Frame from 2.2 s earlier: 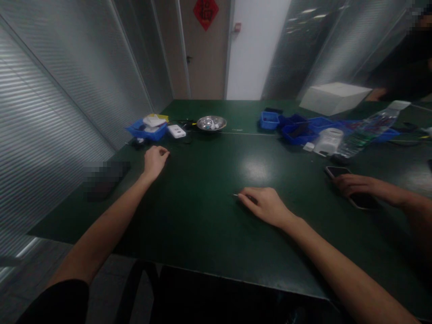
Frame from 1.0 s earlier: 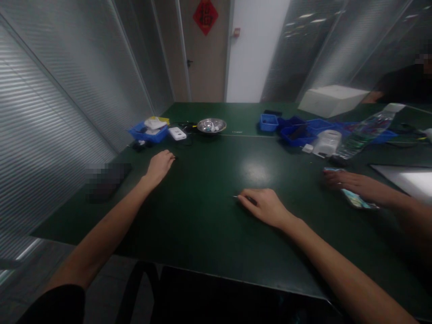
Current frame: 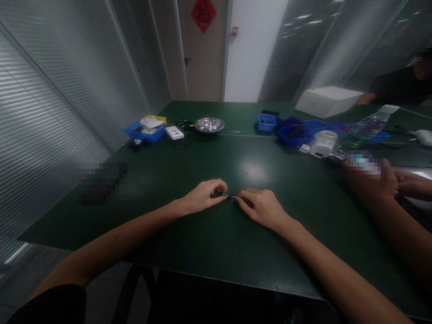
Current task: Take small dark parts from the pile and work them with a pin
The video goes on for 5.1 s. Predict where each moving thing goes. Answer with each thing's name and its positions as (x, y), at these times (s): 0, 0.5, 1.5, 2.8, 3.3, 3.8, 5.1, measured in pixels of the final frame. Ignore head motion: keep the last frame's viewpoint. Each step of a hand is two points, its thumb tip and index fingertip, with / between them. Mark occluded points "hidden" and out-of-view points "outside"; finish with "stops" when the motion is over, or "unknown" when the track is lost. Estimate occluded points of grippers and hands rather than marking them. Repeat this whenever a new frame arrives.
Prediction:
small dark part: (223, 193) (226, 194) (226, 193) (227, 196) (225, 196) (216, 183) (168, 156)
left hand: (226, 199)/(228, 193) (225, 200)/(232, 192) (226, 199)/(233, 191) (224, 198)/(239, 194) (226, 202)/(237, 194) (215, 184)/(220, 181) (163, 152)/(165, 149)
right hand: (239, 200)/(239, 202) (237, 198)/(237, 201) (237, 197)/(239, 201) (234, 195)/(231, 198) stops

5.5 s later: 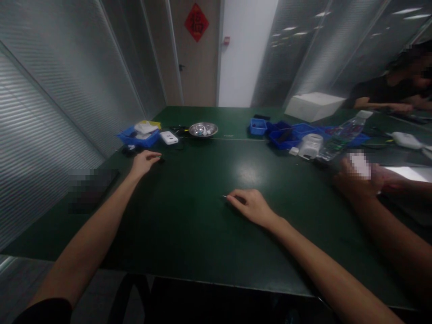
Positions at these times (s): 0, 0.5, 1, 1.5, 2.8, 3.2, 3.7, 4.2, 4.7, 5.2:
thin metal pin: (225, 196) (225, 196) (225, 197) (226, 196) (226, 197) (225, 198) (235, 196) stops
small dark part: hidden hidden hidden hidden (159, 160) (169, 162) (228, 197) stops
left hand: (159, 158)/(160, 155) (162, 162)/(161, 158) (160, 161)/(160, 157) (159, 161)/(160, 159) (161, 160)/(161, 160) (171, 163)/(171, 163) (230, 203)/(234, 198) (231, 203)/(233, 200) (230, 202)/(233, 200) (227, 200)/(230, 196)
right hand: (230, 198)/(228, 200) (230, 199)/(228, 201) (230, 199)/(228, 201) (230, 199)/(229, 202) (230, 199)/(228, 201) (230, 199)/(229, 202) (240, 199)/(241, 202) (238, 200)/(238, 202) (234, 199)/(234, 203) (238, 200)/(239, 202)

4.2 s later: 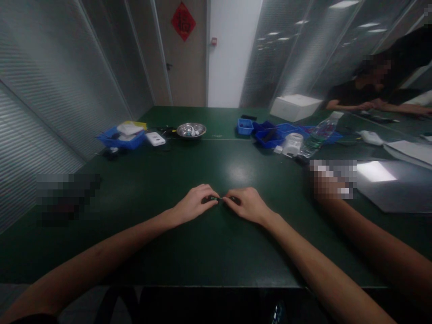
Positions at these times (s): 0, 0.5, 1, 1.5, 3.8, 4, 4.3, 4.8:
small dark part: (215, 198) (214, 199) (212, 197) (210, 197) (132, 161) (132, 162) hidden hidden
left hand: (218, 203)/(221, 201) (217, 203)/(221, 201) (215, 201)/(217, 197) (215, 202)/(218, 199) (131, 160)/(127, 158) (133, 159)/(130, 157) (139, 157)/(136, 155) (133, 159)/(129, 157)

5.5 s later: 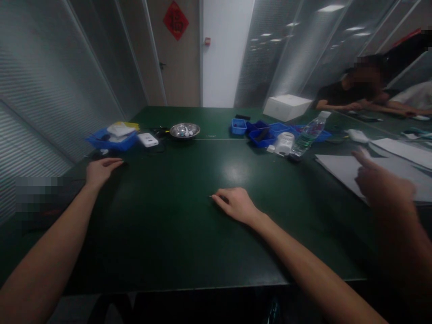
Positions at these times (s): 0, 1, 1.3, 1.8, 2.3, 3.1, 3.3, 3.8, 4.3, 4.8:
small dark part: hidden hidden (127, 161) (131, 162) (199, 193) (207, 199) (207, 200) (205, 200) (147, 164) (135, 164)
left hand: (121, 164)/(119, 161) (121, 162)/(121, 161) (127, 162)/(126, 162) (133, 163)/(132, 162) (194, 195)/(206, 189) (208, 204)/(212, 201) (208, 204)/(212, 201) (208, 206)/(212, 202) (148, 168)/(151, 163) (129, 170)/(124, 169)
right hand: (214, 198)/(216, 201) (214, 197)/(217, 201) (214, 197)/(216, 201) (214, 198)/(216, 201) (216, 200)/(217, 202) (223, 200)/(221, 203) stops

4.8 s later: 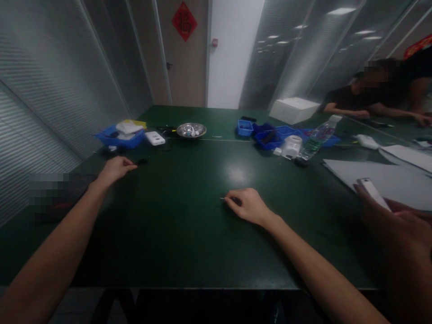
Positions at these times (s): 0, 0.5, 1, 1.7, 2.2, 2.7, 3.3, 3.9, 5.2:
thin metal pin: (223, 199) (222, 199) (222, 199) (223, 198) (223, 199) (223, 198) (223, 199) (222, 199) (223, 189)
small dark part: hidden hidden hidden hidden hidden hidden (145, 161) (211, 198) (140, 161)
left hand: (136, 168)/(131, 166) (137, 160)/(134, 157) (139, 158)/(137, 155) (143, 159)/(142, 155) (144, 161)/(142, 159) (142, 161)/(141, 158) (147, 166)/(150, 165) (211, 203)/(216, 196) (139, 166)/(141, 160)
right hand: (228, 200)/(227, 203) (227, 200)/(226, 203) (227, 200)/(226, 203) (227, 200)/(226, 203) (227, 201)/(226, 204) (227, 201)/(226, 204) (226, 200)/(226, 204) (226, 201)/(226, 205) (226, 189)/(227, 197)

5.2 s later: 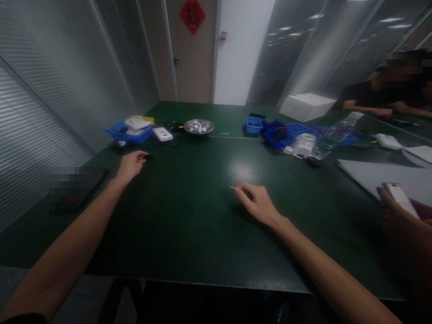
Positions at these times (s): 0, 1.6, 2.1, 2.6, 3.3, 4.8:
thin metal pin: (232, 187) hidden hidden hidden (226, 203) (228, 198)
small dark part: hidden hidden (149, 157) (208, 188) (216, 199) (177, 166)
left hand: (148, 161)/(149, 155) (149, 157)/(147, 154) (149, 157)/(151, 156) (206, 190)/(209, 186) (222, 206)/(222, 202) (175, 169)/(181, 166)

